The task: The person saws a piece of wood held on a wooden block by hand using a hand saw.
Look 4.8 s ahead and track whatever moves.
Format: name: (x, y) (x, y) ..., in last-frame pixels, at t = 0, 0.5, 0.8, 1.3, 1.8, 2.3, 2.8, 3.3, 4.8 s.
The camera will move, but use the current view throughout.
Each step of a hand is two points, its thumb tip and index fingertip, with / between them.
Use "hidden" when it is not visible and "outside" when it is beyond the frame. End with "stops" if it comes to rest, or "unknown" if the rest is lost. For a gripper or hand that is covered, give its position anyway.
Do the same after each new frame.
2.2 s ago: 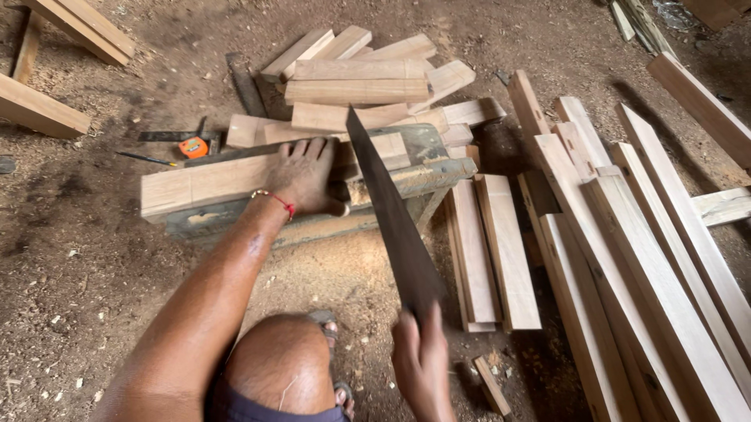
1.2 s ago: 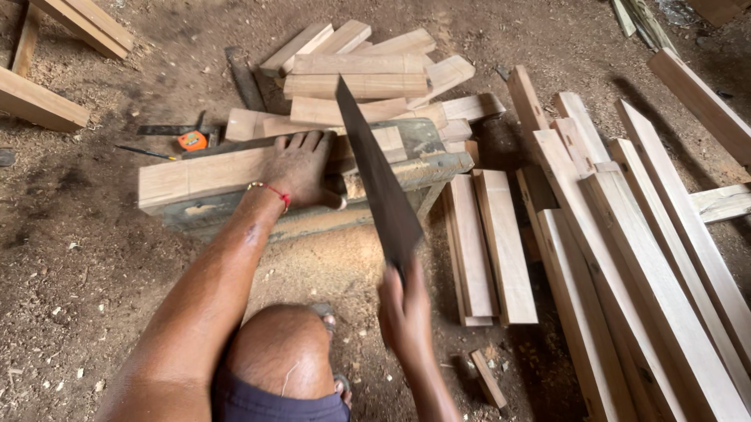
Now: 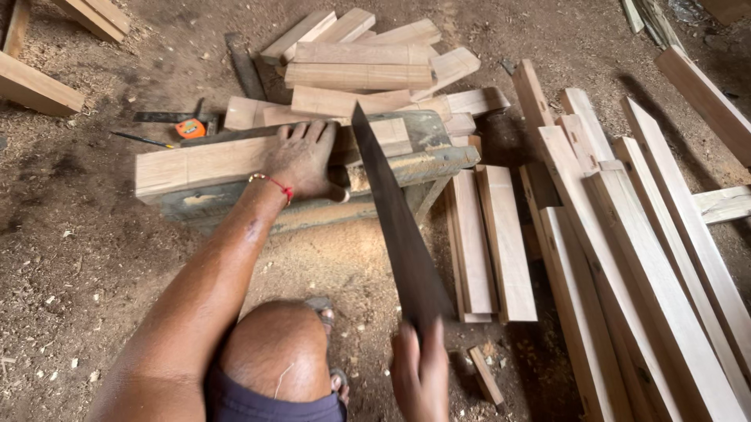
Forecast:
hand saw with blue handle: (405, 246) (414, 286) (376, 169) (410, 272) (411, 279) (383, 178) (386, 169) (412, 268) (421, 297)
right hand: (409, 326)/(405, 326) (427, 377)/(421, 368) (378, 234)/(387, 222) (413, 342)/(413, 330) (424, 369)/(415, 363) (385, 252)/(395, 234) (386, 232)/(390, 224) (422, 349)/(432, 331) (442, 363)/(434, 356)

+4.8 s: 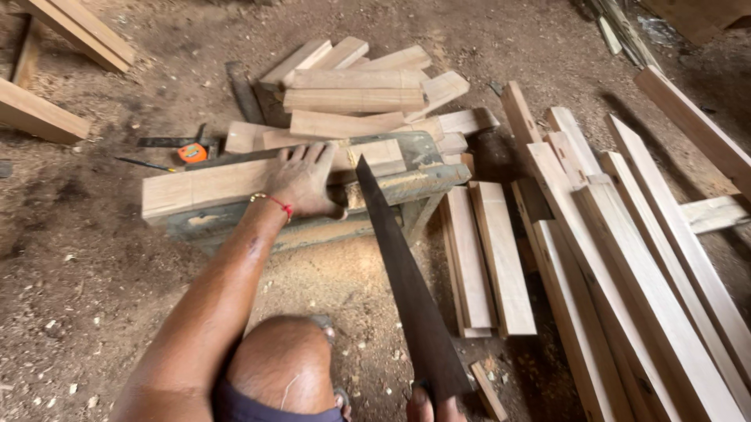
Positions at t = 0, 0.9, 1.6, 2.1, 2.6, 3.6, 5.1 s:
hand saw with blue handle: (413, 305) (370, 181) (375, 182) (381, 210) (410, 301) (376, 188) (377, 195)
right hand: (436, 369)/(429, 363) (380, 253)/(390, 241) (383, 253)/(391, 246) (390, 281)/(393, 277) (416, 378)/(411, 376) (386, 264)/(392, 252) (387, 271)/(387, 268)

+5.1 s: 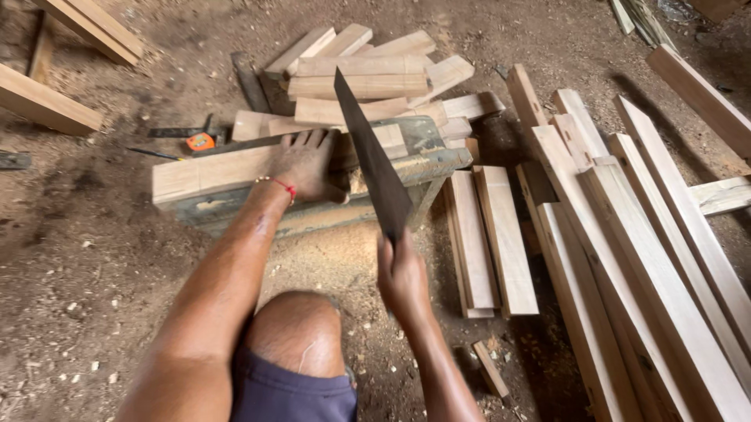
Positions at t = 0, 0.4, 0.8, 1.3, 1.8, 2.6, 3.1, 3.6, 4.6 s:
hand saw with blue handle: (380, 179) (411, 256) (408, 256) (388, 205) (452, 303) (473, 285) (475, 283) (473, 294) (416, 287)
pale wooden piece with pencil marks: (275, 165) (276, 165) (279, 169) (276, 165) (277, 165) (278, 169) (283, 176) (287, 155) (282, 167)
left hand: (346, 205)/(327, 126) (348, 206)/(329, 127) (349, 211)/(334, 137) (346, 209)/(329, 130) (354, 173)/(333, 125) (350, 167)/(337, 137) (350, 168)/(343, 148) (348, 144)/(343, 140) (348, 174)/(337, 137)
right hand: (391, 254)/(391, 252) (416, 327)/(414, 326) (414, 328)/(408, 329) (398, 281)/(396, 277) (460, 379)/(455, 361) (463, 355)/(449, 348) (465, 355)/(449, 348) (471, 364)/(458, 361) (424, 361)/(417, 357)

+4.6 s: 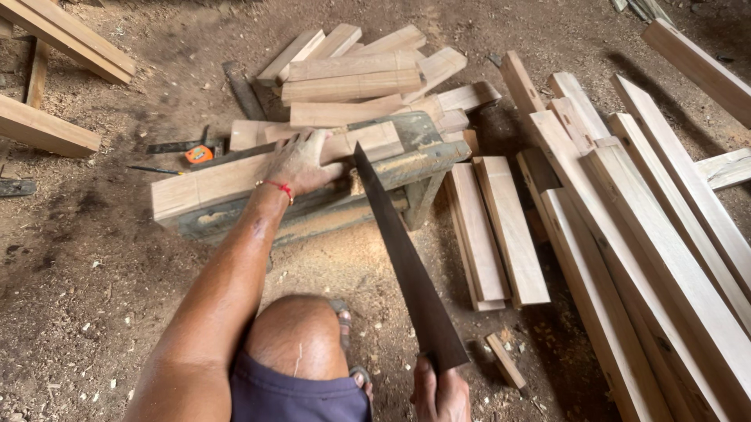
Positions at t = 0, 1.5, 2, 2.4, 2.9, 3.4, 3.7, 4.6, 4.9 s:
hand saw with blue handle: (414, 281) (403, 257) (456, 296) (490, 272) (595, 301) (599, 270) (703, 294) (686, 244) (706, 239)
pale wooden piece with pencil marks: (272, 170) (270, 173) (265, 169) (261, 173) (259, 169) (385, 99) (399, 77) stops
tan wooden piece: (512, 229) (512, 229) (512, 229) (512, 229) (512, 229) (512, 229) (512, 229) (543, 214) (557, 249)
left hand: (338, 172)/(326, 135) (339, 173)/(328, 140) (348, 170)/(329, 133) (337, 176)/(320, 128) (297, 184)/(276, 144) (450, 112)/(474, 67) (490, 193)/(513, 155) (551, 294)/(538, 276) (606, 351)/(583, 319)
right hand: (427, 354)/(420, 351) (421, 337)/(411, 342) (478, 381)/(464, 375) (478, 347)/(471, 350) (551, 350)/(553, 350) (566, 337)/(564, 341) (627, 324)/(624, 327) (642, 299)/(636, 304) (668, 276)/(654, 277)

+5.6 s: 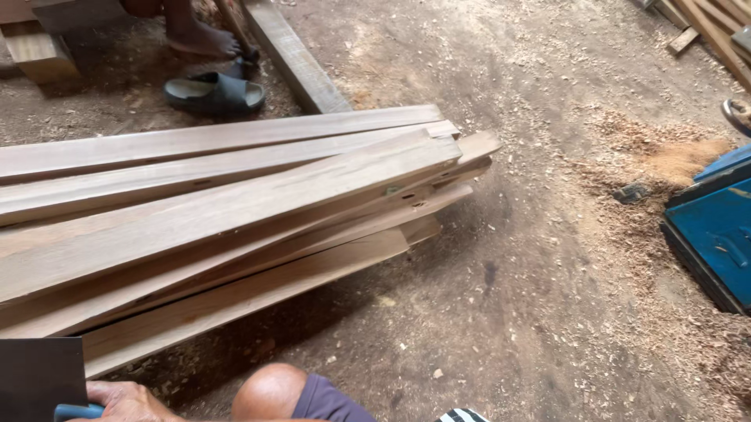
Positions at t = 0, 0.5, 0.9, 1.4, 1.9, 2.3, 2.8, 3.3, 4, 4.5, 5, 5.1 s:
hand saw with blue handle: (38, 377) (5, 412) outside outside outside outside outside outside outside outside outside outside
left hand: (262, 370)/(244, 373) outside outside unknown
right hand: outside/(63, 410) outside outside outside outside outside outside outside outside outside outside outside

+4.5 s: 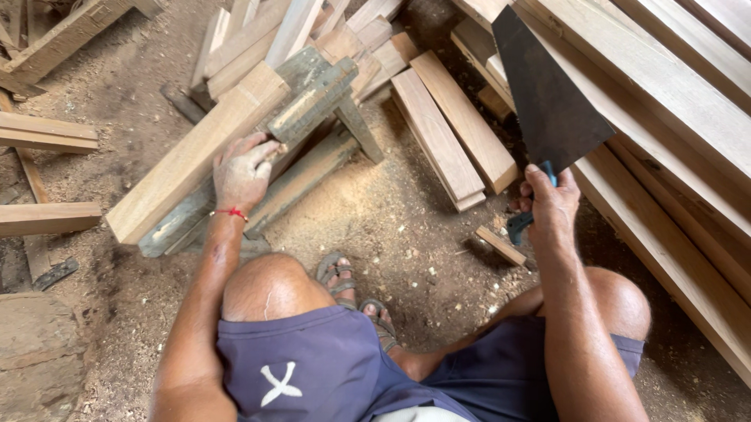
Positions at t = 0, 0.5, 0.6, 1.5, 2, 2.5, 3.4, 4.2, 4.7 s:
hand saw with blue handle: (546, 108) (549, 111) (550, 107) (525, 115) (450, 108) (307, 152) (436, 208) (459, 172) (336, 140)
tan wooden piece: (197, 154) (197, 154) (197, 154) (179, 152) (156, 172) (135, 181) (136, 182) (174, 180) (150, 187)
left hand: (265, 165)/(275, 149) (284, 164)/(257, 148) (285, 162)/(255, 147) (229, 123)/(210, 111) (242, 152)/(216, 111) (264, 164)/(218, 103) (264, 169)/(221, 105) (295, 160)/(255, 103) (278, 171)/(235, 113)
right hand: (529, 170)/(534, 167) (532, 176)/(538, 171) (533, 174)/(538, 170) (522, 181)/(526, 180) (465, 192)/(464, 199) (341, 237)/(343, 226) (447, 278)/(453, 267) (457, 251)/(467, 244) (381, 219)/(381, 216)

